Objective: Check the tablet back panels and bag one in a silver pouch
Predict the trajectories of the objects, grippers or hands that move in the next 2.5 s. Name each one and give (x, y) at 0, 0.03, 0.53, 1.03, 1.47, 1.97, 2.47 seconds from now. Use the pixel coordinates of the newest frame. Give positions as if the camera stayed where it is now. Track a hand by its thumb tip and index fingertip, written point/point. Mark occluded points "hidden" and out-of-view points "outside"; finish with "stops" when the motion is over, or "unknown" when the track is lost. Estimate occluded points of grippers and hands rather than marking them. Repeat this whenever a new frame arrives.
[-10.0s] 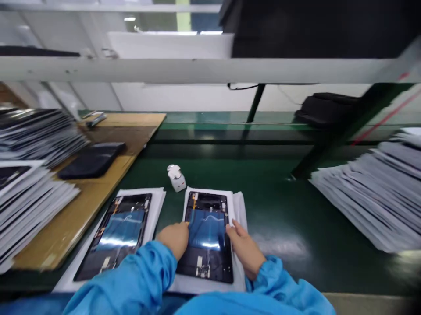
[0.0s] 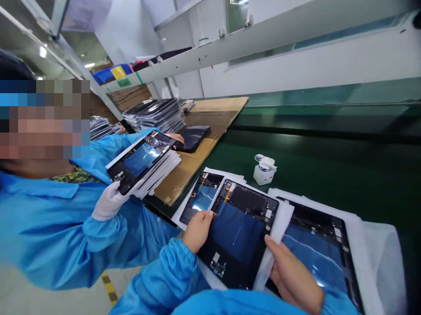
black tablet back panel with foam sheet: (238, 233) (237, 232) (212, 197) (211, 198) (214, 199) stops
black tablet back panel with blue film: (317, 254) (317, 254) (317, 254) (317, 254) (317, 254) (317, 254) (311, 261)
left hand: (212, 212)/(214, 218) (210, 209)/(212, 215) (197, 185)/(195, 191) (195, 192)/(193, 197) (200, 199)/(196, 206) (210, 196)/(202, 191) (271, 229)/(264, 237)
right hand: (264, 234)/(260, 230) (264, 235)/(261, 232) (302, 264)/(294, 263) (260, 230)/(254, 228) (226, 206)/(231, 205) (277, 233)/(270, 225) (371, 283)/(364, 278)

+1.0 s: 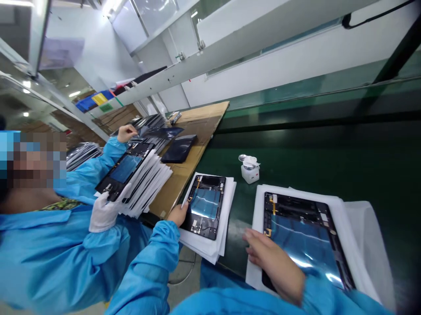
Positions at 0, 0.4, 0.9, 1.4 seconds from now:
left hand: (187, 202)/(187, 208) (192, 209)/(191, 216) (200, 204)/(193, 200) (262, 227)/(258, 235)
right hand: (249, 229)/(246, 228) (217, 211)/(224, 209) (263, 230)/(258, 222) (354, 263)/(353, 258)

